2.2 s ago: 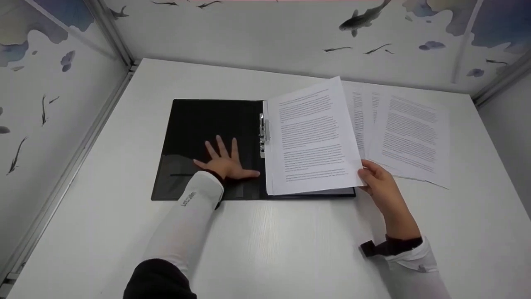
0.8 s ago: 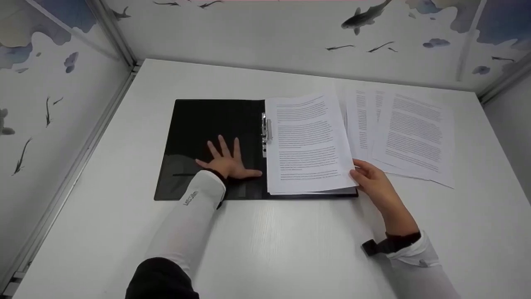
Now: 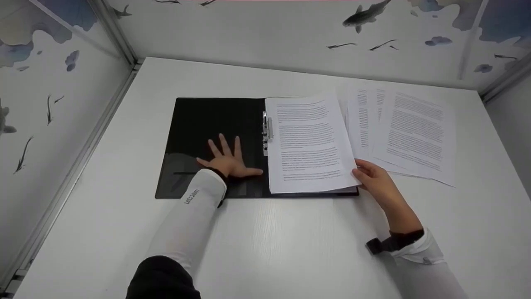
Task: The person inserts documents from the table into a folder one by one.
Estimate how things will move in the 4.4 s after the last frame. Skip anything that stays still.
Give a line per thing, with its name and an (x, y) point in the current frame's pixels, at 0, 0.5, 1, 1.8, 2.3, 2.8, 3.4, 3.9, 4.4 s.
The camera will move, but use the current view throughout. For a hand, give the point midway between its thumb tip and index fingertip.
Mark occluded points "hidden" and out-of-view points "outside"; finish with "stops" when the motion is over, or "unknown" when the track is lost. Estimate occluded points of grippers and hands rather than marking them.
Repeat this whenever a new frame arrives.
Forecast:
right hand: (355, 165) (354, 166) (358, 172) (409, 152) (465, 148) (459, 165) (454, 166) (451, 166) (462, 169)

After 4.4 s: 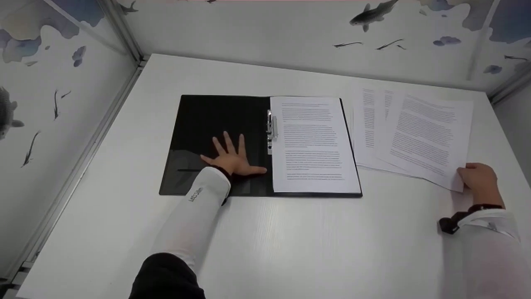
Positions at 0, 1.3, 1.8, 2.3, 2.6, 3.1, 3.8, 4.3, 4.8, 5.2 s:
printed white sheet: (427, 138) hidden (384, 110) (352, 120) (340, 128) (326, 135) (316, 138) stops

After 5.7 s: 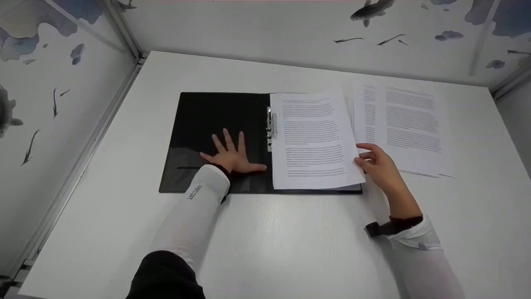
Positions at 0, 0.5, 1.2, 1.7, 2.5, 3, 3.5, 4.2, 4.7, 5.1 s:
right hand: (359, 152) (358, 155) (361, 158) (362, 158) (367, 154) (408, 141) (448, 155) (451, 167) (450, 168) (458, 165)

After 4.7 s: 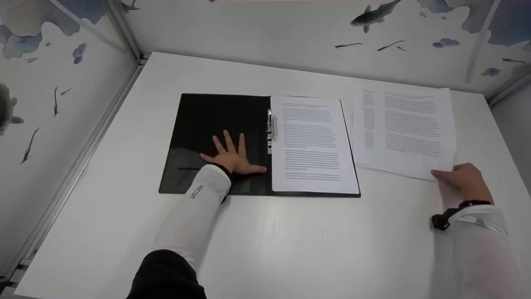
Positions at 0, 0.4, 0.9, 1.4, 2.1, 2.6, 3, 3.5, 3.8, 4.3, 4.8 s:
printed white sheet: (412, 130) (413, 132) (419, 126) (399, 116) (350, 116) (326, 132) (317, 137) (314, 138) stops
right hand: (447, 172) (454, 170) (467, 165) (444, 161) (385, 164) (368, 168) (362, 170) (359, 169) stops

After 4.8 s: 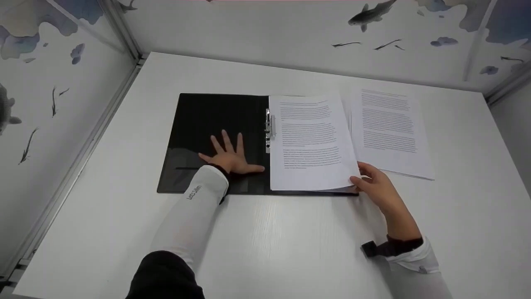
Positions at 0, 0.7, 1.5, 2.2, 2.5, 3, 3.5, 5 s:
right hand: (356, 170) (358, 170) (374, 164) (414, 146) (427, 152) (427, 163) (425, 163) (444, 163)

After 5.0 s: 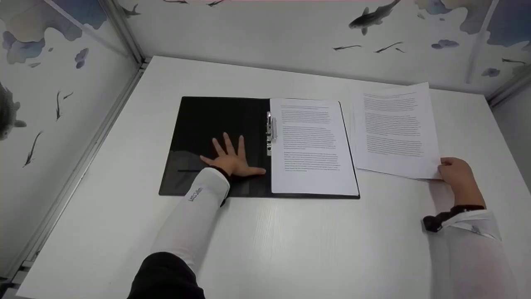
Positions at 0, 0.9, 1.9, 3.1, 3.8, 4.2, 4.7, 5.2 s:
printed white sheet: (394, 131) (406, 118) (382, 110) (326, 132) (315, 140) (312, 140) stops
right hand: (445, 165) (458, 158) (428, 153) (380, 164) (365, 168) (361, 168) stops

